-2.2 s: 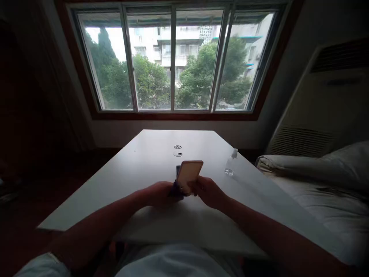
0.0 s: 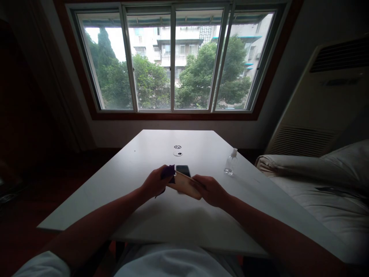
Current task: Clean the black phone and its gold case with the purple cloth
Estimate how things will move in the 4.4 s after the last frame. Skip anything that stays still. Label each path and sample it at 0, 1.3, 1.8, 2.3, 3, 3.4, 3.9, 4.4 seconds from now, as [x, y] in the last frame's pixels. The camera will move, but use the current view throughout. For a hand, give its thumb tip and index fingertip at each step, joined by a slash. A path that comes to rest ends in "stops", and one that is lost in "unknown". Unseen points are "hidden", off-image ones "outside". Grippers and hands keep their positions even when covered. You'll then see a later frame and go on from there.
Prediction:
gold phone case: [186, 185] [186, 193] stops
purple cloth: [168, 175] [169, 189] [169, 189] [169, 189] [167, 191] [166, 190] [175, 186] [174, 188]
left hand: [172, 175]/[172, 173] [177, 194]/[172, 196] [177, 194]/[172, 195] [177, 193]/[173, 193] [166, 179]/[166, 178] [168, 179]/[167, 180] [179, 183]/[184, 175] [174, 183]/[174, 182]
right hand: [191, 183]/[192, 188] [191, 190]/[190, 192] [191, 190]/[190, 192] [191, 190]/[191, 192] [190, 189]/[190, 191] [190, 190]/[189, 190] [188, 188]/[188, 189] [190, 192]/[186, 187]

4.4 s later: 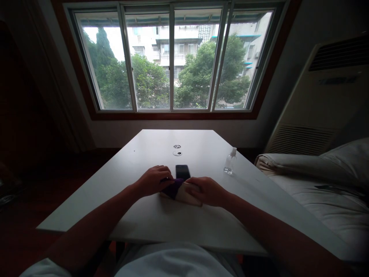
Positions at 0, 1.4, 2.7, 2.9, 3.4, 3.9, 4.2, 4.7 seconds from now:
gold phone case: [184, 193] [186, 191] [189, 188] [189, 188] [193, 186] [180, 190] [184, 187] [188, 193]
purple cloth: [173, 188] [176, 188] [175, 186] [176, 186] [180, 187] [180, 186] [181, 182] [183, 186]
left hand: [173, 183]/[173, 182] [174, 182]/[174, 181] [167, 186]/[169, 176] [166, 188]/[171, 179] [171, 189]/[175, 179] [168, 191]/[175, 179] [167, 182]/[169, 176] [171, 179]/[176, 171]
right hand: [188, 191]/[184, 187] [191, 192]/[194, 191] [191, 186]/[193, 187] [189, 186]/[193, 187] [189, 189]/[189, 177] [190, 189]/[186, 184] [190, 185]/[187, 181] [188, 188]/[185, 180]

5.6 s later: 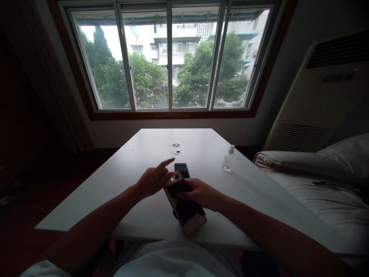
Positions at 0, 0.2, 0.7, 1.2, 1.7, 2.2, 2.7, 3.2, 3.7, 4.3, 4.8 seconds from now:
gold phone case: [182, 205] [174, 194] [171, 188] [184, 200] [171, 190] [186, 208] [171, 184] [177, 187] [176, 187] [172, 171] [184, 165]
purple cloth: [187, 202] [187, 202] [188, 200] [192, 196] [190, 204] [191, 198] [187, 200] [187, 189] [185, 188] [190, 182] [193, 175]
left hand: [171, 174]/[173, 159] [165, 167]/[165, 153] [163, 165]/[165, 164] [172, 179]/[175, 173] [164, 167]/[165, 165] [175, 180]/[176, 178] [161, 162]/[161, 161] [167, 172]/[169, 167] [169, 171]/[164, 180] [154, 161]/[154, 169] [170, 173]/[170, 177]
right hand: [178, 198]/[174, 191] [181, 200]/[175, 193] [182, 200]/[177, 193] [182, 185]/[180, 182] [183, 208]/[178, 202] [180, 188]/[179, 185] [180, 202]/[175, 194] [181, 177]/[184, 184] [184, 178]/[180, 179] [185, 174]/[182, 171] [192, 167]/[192, 163]

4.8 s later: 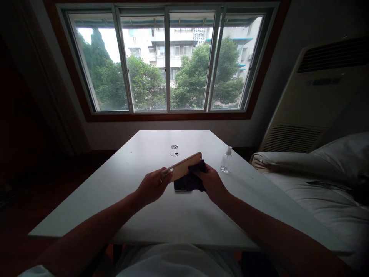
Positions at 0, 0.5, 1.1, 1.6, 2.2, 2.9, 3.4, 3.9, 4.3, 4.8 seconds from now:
gold phone case: [184, 167] [183, 173] [163, 164] [156, 172] [159, 170] [162, 172] [161, 174] [159, 171] stops
purple cloth: [193, 177] [197, 172] [185, 190] [195, 181] [197, 179] [198, 178] [203, 178] [205, 175] [198, 177] [203, 170]
black phone with pale back: [180, 185] [180, 185] [180, 185] [180, 185] [180, 185] [180, 185] [180, 185] [180, 185] [182, 181] [186, 176]
left hand: [171, 175]/[170, 179] [175, 183]/[176, 180] [161, 161]/[159, 159] [157, 167]/[152, 164] [165, 181]/[162, 171] [170, 182]/[165, 184] [165, 184]/[165, 179] [181, 195]/[182, 184] [182, 192]/[181, 180] [184, 194]/[180, 171]
right hand: [192, 169]/[192, 164] [197, 171]/[196, 159] [186, 186]/[179, 176] [193, 176]/[189, 169] [194, 174]/[192, 167] [196, 173]/[194, 166] [198, 166]/[197, 168] [203, 162]/[200, 165] [192, 163]/[191, 166] [196, 161]/[194, 160]

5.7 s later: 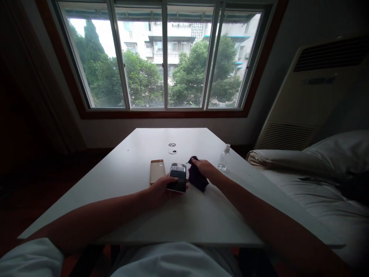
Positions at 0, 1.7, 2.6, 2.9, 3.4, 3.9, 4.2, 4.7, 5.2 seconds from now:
purple cloth: [197, 176] [182, 175] [204, 165] [204, 164] [185, 173] [181, 180] [181, 185] stops
black phone with pale back: [177, 178] [182, 179] [175, 181] [176, 183] [176, 187] [175, 177] [178, 176] [181, 173] [179, 171]
left hand: [178, 179]/[182, 174] [176, 169]/[186, 171] [167, 165]/[185, 175] [167, 165]/[187, 177] [171, 165]/[184, 173] [178, 179]/[184, 175] [178, 174]/[187, 175] [177, 166]/[188, 174] unknown
right hand: [191, 159]/[191, 166] [188, 168]/[189, 161] [209, 146]/[211, 147] [206, 148]/[208, 148] [171, 204]/[166, 191] [191, 167]/[191, 167] [185, 175]/[181, 172] [176, 192]/[171, 189] [183, 173]/[182, 175]

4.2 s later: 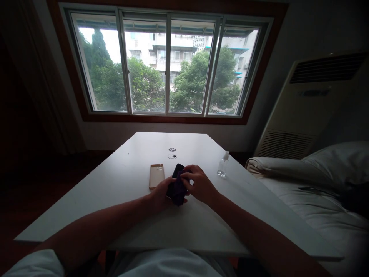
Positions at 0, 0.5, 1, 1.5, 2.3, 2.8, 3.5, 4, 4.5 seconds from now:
purple cloth: [179, 189] [180, 190] [179, 190] [178, 179] [196, 177] [198, 185] [195, 181] [191, 181] [183, 192]
black phone with pale back: [176, 180] [179, 178] [177, 176] [175, 175] [184, 172] [181, 184] [180, 177] [175, 172] [171, 177]
right hand: [183, 180]/[179, 177] [175, 194]/[170, 192] [181, 178]/[181, 180] [169, 202]/[178, 167] [192, 170]/[189, 167] [189, 172]/[186, 173] [190, 172]/[186, 169] [186, 180]/[181, 170] [184, 197]/[173, 173]

